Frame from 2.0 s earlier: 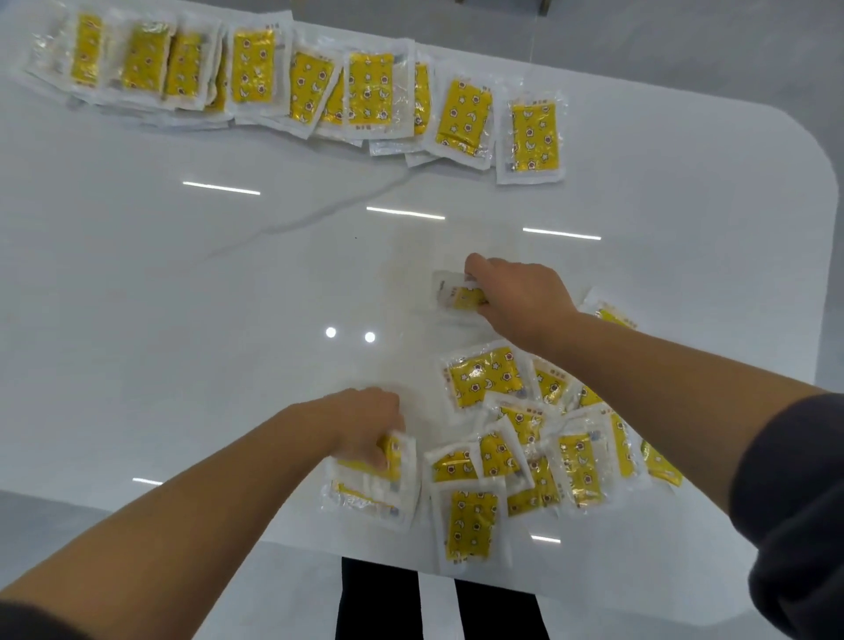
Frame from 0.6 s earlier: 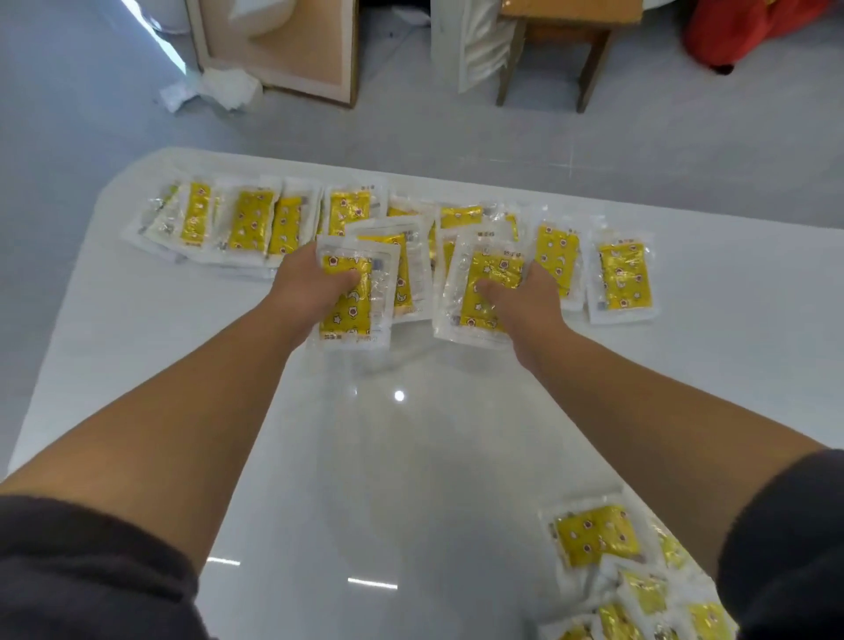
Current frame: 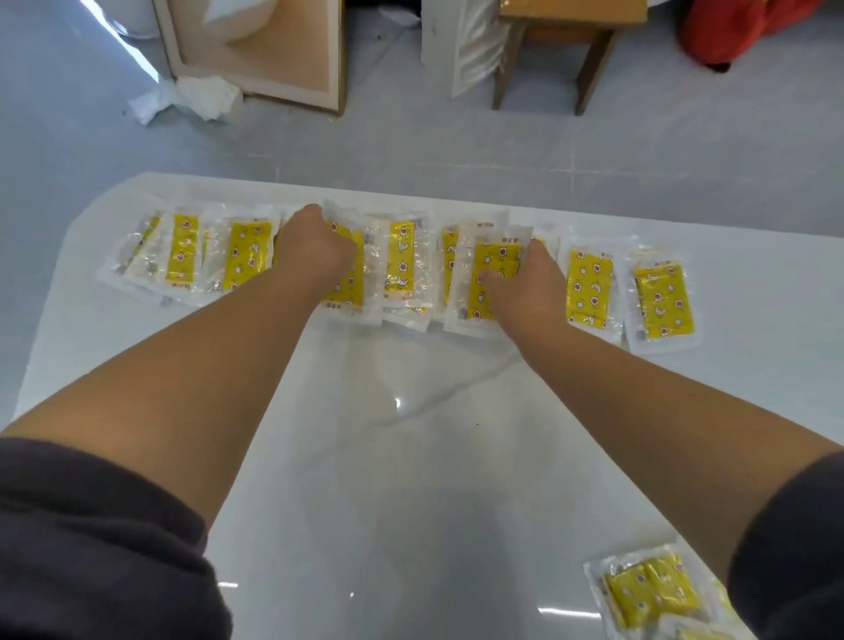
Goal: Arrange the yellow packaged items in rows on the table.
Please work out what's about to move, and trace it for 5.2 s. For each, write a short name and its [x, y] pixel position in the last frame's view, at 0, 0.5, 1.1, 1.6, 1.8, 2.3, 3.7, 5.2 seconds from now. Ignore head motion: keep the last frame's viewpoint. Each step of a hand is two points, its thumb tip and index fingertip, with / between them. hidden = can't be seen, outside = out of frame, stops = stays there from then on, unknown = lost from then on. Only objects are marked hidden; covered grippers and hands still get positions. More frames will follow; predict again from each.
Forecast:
bunch of yellow packets: [353, 267] [336, 253] [324, 253] stops
bunch of yellow packets: [489, 277] [510, 266] [552, 280] stops
bunch of yellow packets: [650, 587] [650, 587] [650, 587] [650, 587] [661, 586] [656, 582] [705, 571] [676, 591]
bunch of yellow packets: [804, 522] [804, 522] [804, 522] [804, 522] [804, 522] [814, 533] [805, 576] [790, 567]
left hand: [338, 239]/[330, 226] [379, 253]/[354, 206] [508, 333]/[510, 308] [653, 582]/[636, 533] [656, 590]/[640, 536] [650, 591]/[636, 561] [664, 518]/[675, 529] [671, 578]/[653, 571]
right hand: [491, 264]/[508, 260] [514, 248]/[530, 241] [615, 326]/[624, 298] [717, 562]/[705, 504] [722, 569]/[698, 511] [731, 537]/[721, 525] [800, 541]/[793, 539] [777, 554]/[791, 564]

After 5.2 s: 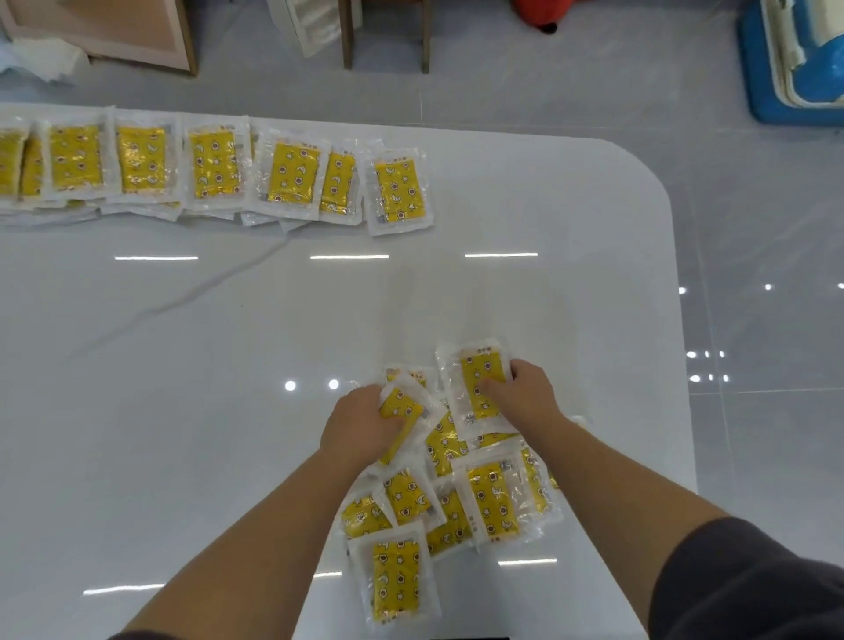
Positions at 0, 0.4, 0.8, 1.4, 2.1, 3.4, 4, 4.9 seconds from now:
bunch of yellow packets: [402, 420] [406, 424] [371, 327] [288, 182] [268, 165] stops
bunch of yellow packets: [481, 384] [528, 351] [488, 300] [407, 182] [438, 179] [451, 187] stops
bunch of yellow packets: [444, 442] [444, 442] [444, 442] [444, 442] [444, 442] [444, 442] [438, 431] [372, 468]
bunch of yellow packets: [567, 469] [567, 469] [567, 469] [567, 469] [567, 469] [567, 469] [564, 453] [536, 432]
left hand: [399, 410]/[389, 409] [404, 419]/[393, 417] [367, 317]/[360, 314] [293, 169]/[282, 175] [256, 145]/[220, 140] [381, 265]/[398, 251] [444, 446]/[415, 398] [364, 446]/[364, 449]
right hand: [483, 381]/[490, 386] [529, 344]/[528, 338] [489, 293]/[487, 283] [403, 169]/[409, 172] [419, 211]/[424, 187] [440, 259]/[440, 216] [566, 453]/[606, 427] [536, 432]/[537, 435]

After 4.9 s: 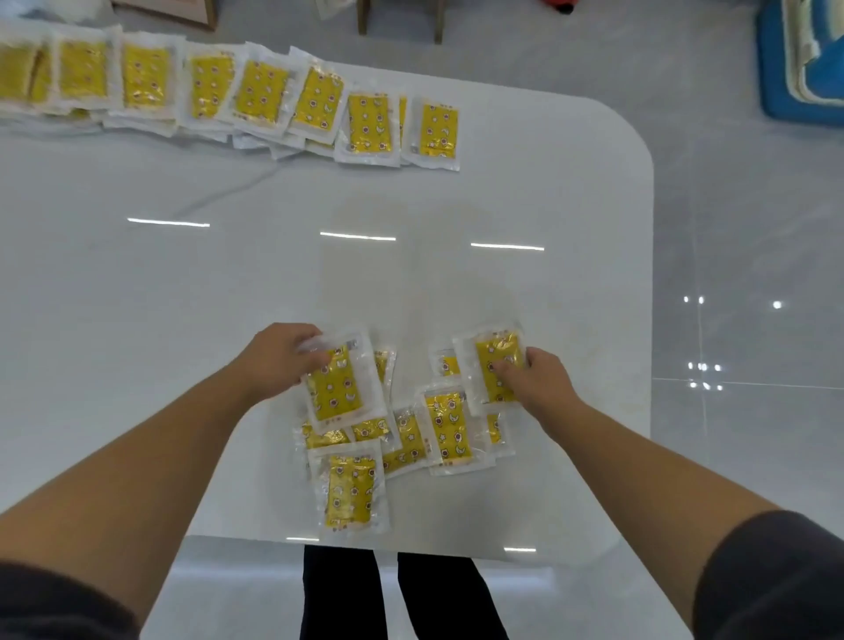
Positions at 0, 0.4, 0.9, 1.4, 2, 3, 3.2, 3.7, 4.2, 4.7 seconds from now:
bunch of yellow packets: [335, 383] [345, 401] [350, 371] [369, 348] [356, 331] [236, 240] [173, 179] [88, 78] [76, 66] [79, 72]
bunch of yellow packets: [497, 367] [470, 396] [463, 364] [442, 355] [474, 287] [341, 225] [254, 199] [173, 69] [229, 71] [297, 99]
left hand: [328, 355]/[327, 359] [347, 402]/[323, 359] [362, 365]/[318, 353] [370, 346]/[350, 339] [361, 323]/[353, 330] [237, 229]/[230, 204] [176, 170]/[172, 149] [66, 52]/[47, 33] [153, 117]/[152, 53] [213, 121]/[218, 63]
right hand: [495, 363]/[496, 367] [477, 397]/[487, 405] [470, 360]/[477, 359] [452, 351]/[455, 347] [472, 280]/[479, 277] [331, 216]/[336, 215] [243, 190]/[248, 189] [171, 64]/[180, 58] [220, 63]/[237, 59] [298, 80]/[327, 61]

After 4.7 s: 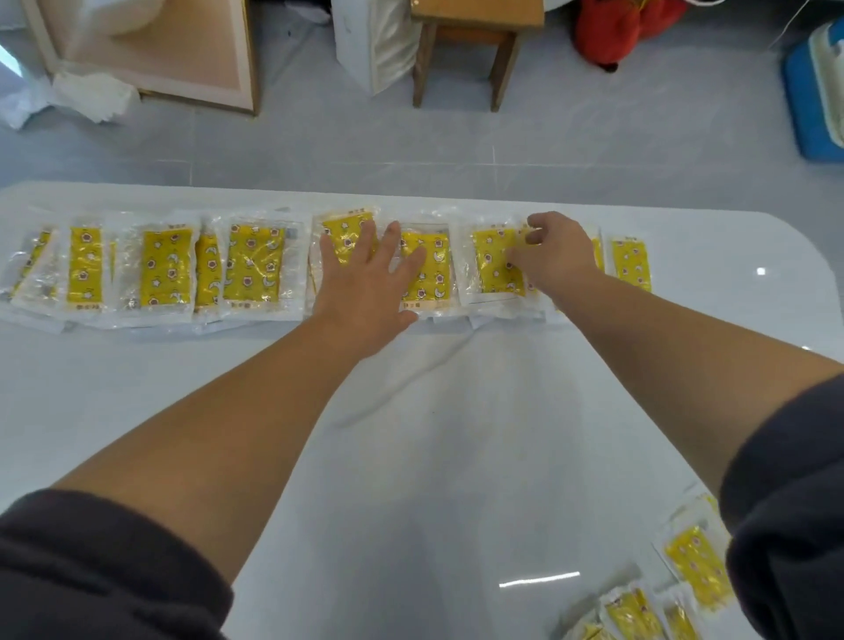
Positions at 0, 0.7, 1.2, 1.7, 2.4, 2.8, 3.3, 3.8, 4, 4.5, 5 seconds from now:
bunch of yellow packets: outside outside [613, 635] [615, 621] [592, 487] [590, 413] [559, 272] [541, 245] [528, 240] [533, 251] [533, 251]
bunch of yellow packets: [698, 565] [698, 565] [684, 550] [693, 534] [651, 518] [656, 431] [621, 278] [605, 260] stops
yellow packet: hidden hidden hidden hidden hidden hidden hidden [647, 242] [650, 251] [646, 260] [646, 266]
left hand: [421, 305]/[422, 238] [578, 547]/[550, 489] [624, 623]/[599, 581] [617, 591]/[601, 583] [623, 506]/[593, 483] [615, 429]/[600, 409] [556, 288]/[556, 304] [544, 267]/[535, 189] [569, 278]/[569, 230] [591, 291]/[606, 246] [624, 429]/[618, 399]
right hand: [509, 246]/[530, 217] [656, 487]/[664, 446] [687, 553]/[728, 513] [699, 531]/[716, 520] [676, 537]/[645, 508] [679, 446]/[657, 421] [633, 284]/[630, 271] [614, 255]/[620, 246] [634, 241]/[638, 244] [663, 266]/[660, 261] [677, 405]/[669, 378]

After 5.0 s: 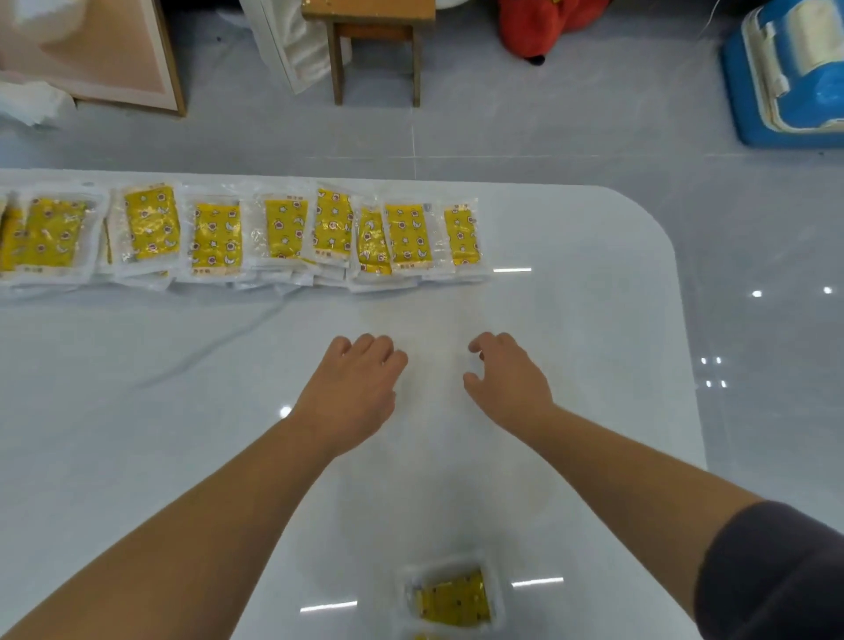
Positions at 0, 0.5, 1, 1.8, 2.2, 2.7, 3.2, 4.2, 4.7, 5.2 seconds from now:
yellow packet: outside outside [422, 621] [220, 317] [85, 233] [85, 213] stops
yellow packet: [452, 598] [454, 596] [453, 557] [312, 305] [182, 233] [159, 213] stops
left hand: [393, 387]/[400, 360] outside/[419, 570] [394, 577]/[391, 576] [208, 318]/[206, 299] [54, 222]/[45, 212] [77, 222]/[27, 166] [154, 255]/[163, 221] [529, 402]/[519, 304] [535, 402]/[515, 303] [587, 346]/[531, 268]
right hand: [469, 368]/[472, 344] [460, 588]/[463, 522] [467, 563]/[472, 541] [324, 324]/[321, 312] [206, 246]/[196, 240] [192, 247]/[194, 206] [232, 269]/[229, 231] [555, 400]/[536, 318] [647, 325]/[582, 267] [633, 251]/[577, 221]

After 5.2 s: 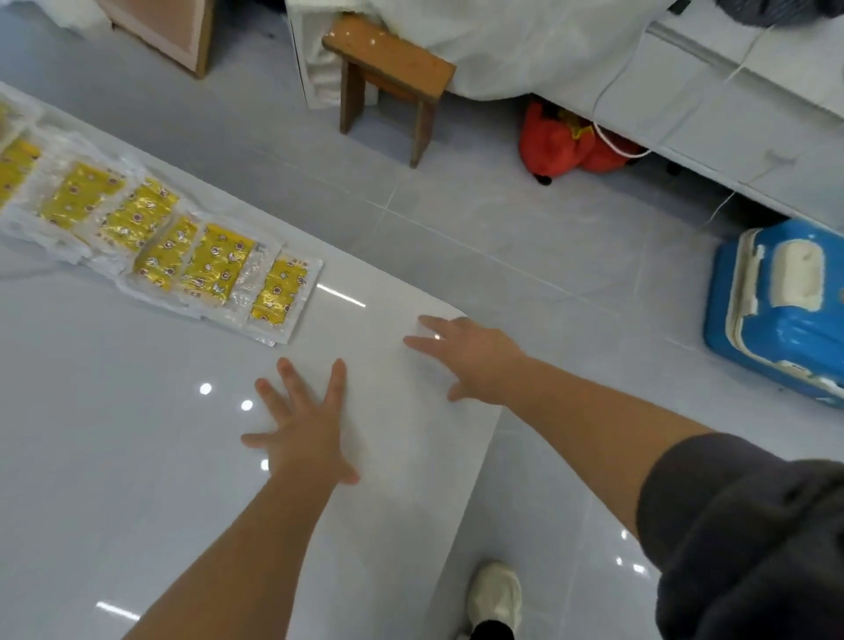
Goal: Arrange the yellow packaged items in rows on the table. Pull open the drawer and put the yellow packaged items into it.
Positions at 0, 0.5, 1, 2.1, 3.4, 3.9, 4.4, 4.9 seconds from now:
white drawer with wood-grain bottom: hidden hidden [355, 258] [355, 258] [215, 140] [200, 114] stops
left hand: [357, 468]/[334, 356] [353, 423]/[332, 357] [356, 290]/[304, 233] [204, 196]/[117, 138] [184, 191]/[117, 140] [206, 185]/[142, 124] [253, 261]/[191, 329] [246, 291]/[246, 306]
right hand: [452, 389]/[408, 331] [468, 353]/[420, 317] [423, 232]/[409, 229] [196, 195]/[198, 200] [238, 122]/[225, 121] [244, 106]/[213, 75] [260, 223]/[250, 226] [273, 251]/[265, 234]

